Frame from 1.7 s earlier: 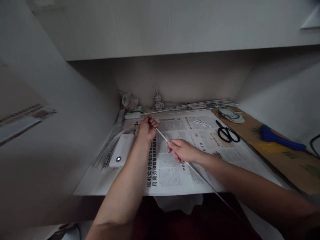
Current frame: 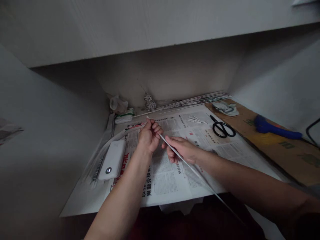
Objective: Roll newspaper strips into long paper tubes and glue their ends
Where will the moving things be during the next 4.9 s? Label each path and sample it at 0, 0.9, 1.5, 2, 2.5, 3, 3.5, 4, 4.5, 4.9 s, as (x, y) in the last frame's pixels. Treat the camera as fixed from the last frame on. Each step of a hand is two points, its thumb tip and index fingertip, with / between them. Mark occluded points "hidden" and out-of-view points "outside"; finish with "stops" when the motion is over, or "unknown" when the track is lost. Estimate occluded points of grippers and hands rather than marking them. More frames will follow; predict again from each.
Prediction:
left hand: (149, 118)/(153, 123) (151, 118)/(155, 123) (154, 117)/(156, 122) (153, 118)/(157, 121) (157, 120)/(160, 118) (156, 120)/(158, 121) (157, 121)/(159, 120) (156, 121)/(158, 121) (154, 118)/(157, 119) (161, 122)/(165, 123)
right hand: (166, 137)/(165, 147) (168, 137)/(172, 145) (167, 137)/(168, 146) (168, 136)/(168, 144) (165, 138)/(166, 146) (167, 137)/(167, 145) (166, 138)/(169, 145) (168, 136)/(171, 146) (171, 135)/(175, 146) (171, 131)/(170, 141)

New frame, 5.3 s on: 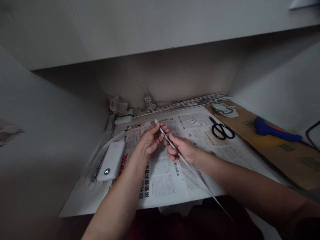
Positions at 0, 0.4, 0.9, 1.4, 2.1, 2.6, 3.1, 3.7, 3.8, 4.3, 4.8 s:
long rolled newspaper tube: (191, 169) (193, 171) (197, 171) (197, 172) (194, 169) (194, 170) (193, 167) (189, 169) (190, 169) (193, 169) (192, 166)
left hand: (159, 124)/(162, 125) (161, 124)/(163, 125) (159, 124)/(161, 125) (161, 125)/(163, 126) (149, 120)/(152, 121) (149, 121)/(152, 122) (141, 119)/(145, 120) (146, 121)/(149, 122) (148, 121)/(151, 122) (146, 121)/(149, 121) (138, 119)/(141, 120)
right hand: (168, 134)/(168, 144) (166, 139)/(167, 146) (169, 134)/(166, 144) (166, 137)/(167, 146) (164, 143)/(167, 149) (164, 145)/(168, 151) (165, 137)/(164, 154) (163, 141)/(163, 150) (165, 140)/(165, 149) (164, 140)/(166, 151) (164, 141)/(166, 154)

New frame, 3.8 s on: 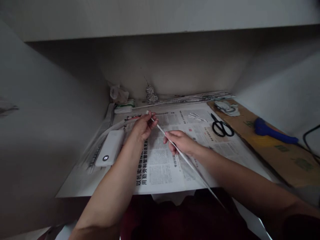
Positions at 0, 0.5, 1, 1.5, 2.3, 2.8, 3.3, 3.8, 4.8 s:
long rolled newspaper tube: (188, 162) (191, 162) (191, 159) (189, 160) (184, 160) (190, 159) (183, 160) (187, 159) (185, 155)
left hand: (150, 113)/(153, 114) (148, 112)/(151, 112) (140, 110)/(143, 111) (137, 109)/(140, 110) (148, 109)/(151, 111) (150, 109)/(152, 111) (136, 105)/(140, 107) (136, 105)/(139, 107) (129, 104)/(132, 107)
right hand: (166, 132)/(165, 141) (166, 132)/(166, 143) (165, 133)/(166, 146) (164, 134)/(161, 148) (165, 133)/(161, 142) (165, 132)/(164, 142) (165, 134)/(163, 146) (165, 133)/(163, 145) (165, 138)/(163, 151)

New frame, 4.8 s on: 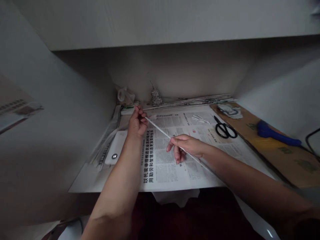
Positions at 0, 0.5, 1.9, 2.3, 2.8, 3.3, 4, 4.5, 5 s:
long rolled newspaper tube: (190, 155) (194, 158) (193, 163) (195, 166) (196, 163) (196, 163) (200, 161) stops
left hand: (137, 106)/(139, 108) (140, 107)/(142, 109) (147, 110)/(150, 111) (152, 110)/(155, 112) (154, 112)/(158, 114) (163, 116)/(167, 117) (168, 117)/(172, 119) (175, 119)/(176, 123) (175, 120)/(177, 122)
right hand: (171, 138)/(169, 150) (190, 150)/(190, 160) (187, 152)/(185, 162) (179, 144)/(179, 155) (171, 134)/(172, 144) (173, 134)/(173, 142) (177, 130)/(177, 139) (176, 128)/(174, 135) (177, 128)/(175, 134)

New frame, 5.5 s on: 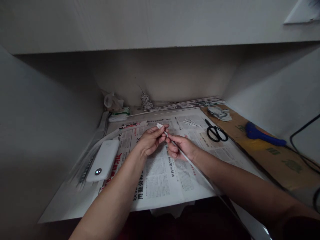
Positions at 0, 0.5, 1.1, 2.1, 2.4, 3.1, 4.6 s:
right hand: (168, 135)/(168, 142) (168, 136)/(173, 144) (166, 138)/(165, 145) (169, 134)/(171, 142) (168, 135)/(166, 145) (168, 132)/(169, 133) (198, 127)/(195, 126)

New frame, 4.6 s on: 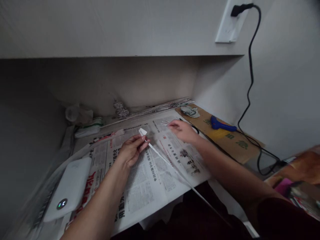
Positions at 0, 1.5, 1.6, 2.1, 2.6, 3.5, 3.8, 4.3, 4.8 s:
blue hot glue gun: (222, 125) (165, 139) (165, 139) (166, 139) (166, 140) (168, 141) (169, 141) (170, 140) (168, 142)
left hand: (145, 138)/(143, 136) (150, 139)/(148, 136) (150, 139)/(148, 136) (149, 139)/(148, 136) (148, 138)/(147, 135) (149, 139)/(149, 134) stops
right hand: (173, 128)/(170, 127) (172, 145)/(169, 141) (172, 145)/(169, 141) (176, 145)/(171, 139) (176, 145)/(170, 138) (179, 146)/(172, 137) stops

